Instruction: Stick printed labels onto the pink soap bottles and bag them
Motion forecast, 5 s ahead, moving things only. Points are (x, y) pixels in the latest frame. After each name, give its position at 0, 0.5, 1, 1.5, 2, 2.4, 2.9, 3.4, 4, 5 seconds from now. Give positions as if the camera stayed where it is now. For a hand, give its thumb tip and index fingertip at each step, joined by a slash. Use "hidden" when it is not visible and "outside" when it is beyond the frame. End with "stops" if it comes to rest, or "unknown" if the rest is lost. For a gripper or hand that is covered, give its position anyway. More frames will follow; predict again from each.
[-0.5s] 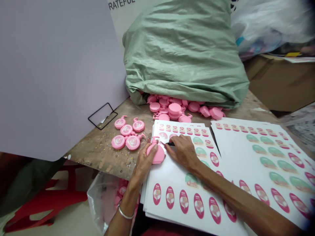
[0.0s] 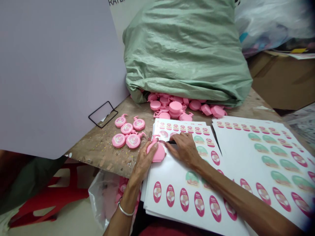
pink soap bottle: hidden (156, 153) (163, 160) (164, 159) (163, 160) (164, 160) (166, 156) (135, 136) (149, 130) (149, 130)
pink soap bottle: hidden hidden hidden hidden hidden hidden hidden hidden (182, 150) (168, 140)
black tweezers: (172, 142) (181, 137) (183, 151) (183, 150) (182, 150) (182, 150) (183, 133) (189, 111) (209, 125) (188, 135)
round pink label: (174, 136) (166, 137) (163, 158) (164, 158) (163, 159) (165, 159) (165, 155) (158, 142) (149, 128) (149, 128)
right hand: (166, 143)/(171, 143) (171, 135)/(177, 138) (169, 152)/(166, 151) (169, 153)/(166, 150) (168, 153)/(166, 150) (169, 151)/(167, 148) (165, 148)/(174, 126) (183, 111)/(187, 115) (198, 128)/(196, 133) (180, 133)/(185, 136)

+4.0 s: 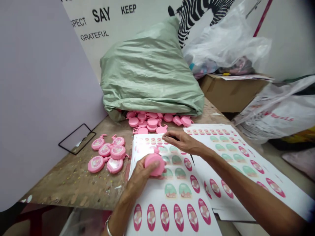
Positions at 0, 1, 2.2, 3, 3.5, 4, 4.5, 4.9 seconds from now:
pink soap bottle: (154, 164) (145, 156) (145, 156) (145, 155) (145, 155) (136, 163) (111, 152) (105, 154)
black tweezers: (173, 137) (162, 147) (160, 153) (160, 153) (160, 152) (158, 139) (156, 136) (154, 134)
round pink label: hidden (153, 149) (145, 156) (145, 155) (145, 154) (137, 162) (111, 150) (105, 152)
left hand: (158, 158)/(159, 156) (145, 149)/(147, 149) (130, 148)/(144, 146) (129, 148)/(144, 145) (135, 148)/(144, 145) (128, 155)/(133, 154) (116, 149)/(112, 143) (149, 150)/(145, 139)
right hand: (165, 141)/(166, 145) (155, 147)/(160, 149) (148, 154)/(148, 151) (148, 153)/(148, 149) (148, 152)/(148, 149) (149, 146)/(156, 132) (163, 117)/(166, 123) (149, 134)/(154, 142)

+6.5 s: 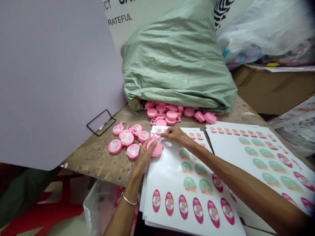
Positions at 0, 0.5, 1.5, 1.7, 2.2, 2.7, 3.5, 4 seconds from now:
pink soap bottle: (155, 147) (158, 151) (162, 153) (161, 153) (161, 153) (162, 153) (122, 163) (115, 170)
black tweezers: (164, 134) (177, 142) (180, 148) (179, 148) (180, 148) (180, 147) (177, 146) (186, 145)
round pink label: (157, 137) (159, 146) (162, 154) (161, 154) (161, 153) (162, 153) (122, 162) (115, 169)
left hand: (158, 142)/(157, 140) (151, 140)/(159, 140) (154, 140)/(161, 139) (154, 140)/(161, 139) (153, 139)/(164, 140) (154, 139)/(163, 140) (126, 157)/(126, 158) (110, 147)/(107, 141)
right hand: (160, 135)/(169, 137) (166, 142)/(165, 141) (167, 150)/(165, 145) (167, 150)/(165, 145) (168, 149)/(166, 145) (168, 148)/(166, 145) (180, 142)/(180, 145) (145, 160)/(137, 131)

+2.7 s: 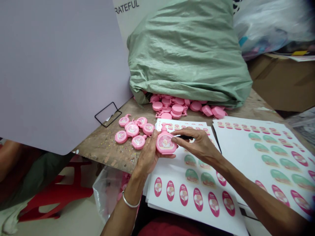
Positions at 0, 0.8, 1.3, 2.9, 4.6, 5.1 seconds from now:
pink soap bottle: (166, 143) (128, 151) (121, 158) hidden hidden hidden
black tweezers: (185, 137) (181, 139) (190, 137) (186, 140) outside outside
printed label sheet: (187, 163) (187, 163) (187, 163) (187, 163) (231, 167) (270, 172)
round pink label: (166, 142) (127, 150) (121, 157) hidden hidden hidden
left hand: (158, 129)/(167, 131) (131, 146)/(131, 147) (116, 136)/(114, 131) (113, 146)/(116, 151) (167, 156)/(164, 149) (171, 154)/(167, 150)
right hand: (172, 138)/(170, 135) (185, 135)/(184, 138) (149, 150)/(141, 123) (186, 139)/(182, 137) (300, 174)/(298, 184) (312, 169)/outside

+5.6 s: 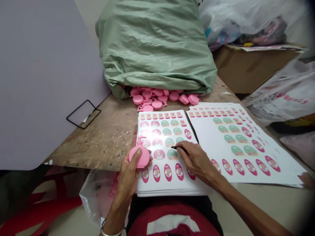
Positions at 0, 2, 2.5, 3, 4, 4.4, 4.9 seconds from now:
pink soap bottle: (139, 157) hidden (150, 154) hidden hidden (123, 127) (123, 127)
pink soap bottle: hidden hidden hidden hidden hidden (194, 96) (135, 142)
black tweezers: (178, 148) (170, 151) (169, 152) (169, 152) (184, 119) (174, 128) (157, 143)
round pink label: (158, 155) (151, 152) (150, 153) (150, 153) (128, 132) (122, 126) (122, 126)
right hand: (178, 148)/(176, 150) (159, 151)/(156, 147) (159, 151)/(156, 147) (159, 151)/(157, 147) (176, 120)/(182, 109) (193, 95)/(197, 94) (153, 148)/(152, 141)

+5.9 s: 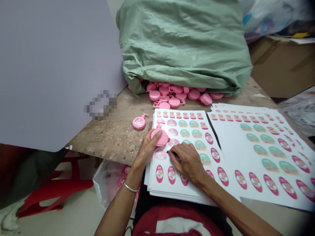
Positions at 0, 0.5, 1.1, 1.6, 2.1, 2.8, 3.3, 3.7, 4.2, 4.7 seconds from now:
pink soap bottle: (159, 138) (159, 137) (168, 141) (169, 142) (169, 141) (170, 139) (168, 140) (170, 143) (170, 145) (135, 134)
black tweezers: (172, 153) (189, 153) (187, 140) (187, 140) (187, 139) (193, 123) (187, 126) (190, 130) (181, 128) (170, 99)
round pink label: (160, 155) (167, 153) (168, 140) (169, 141) (169, 140) (169, 139) (168, 140) (170, 143) (170, 145) (135, 133)
left hand: (164, 131)/(162, 130) (162, 130)/(162, 130) (160, 127)/(169, 129) (160, 128)/(170, 129) (159, 126)/(171, 128) (166, 136)/(171, 129) (157, 128)/(171, 128) (160, 129)/(172, 129) (167, 133)/(172, 133) (136, 128)/(134, 129)
right hand: (171, 151)/(173, 156) (177, 151)/(179, 151) (178, 138)/(175, 135) (178, 139)/(175, 136) (178, 138)/(175, 135) (184, 123)/(182, 117) (181, 125)/(177, 120) (181, 130)/(178, 126) (167, 136)/(177, 120) (163, 101)/(169, 104)

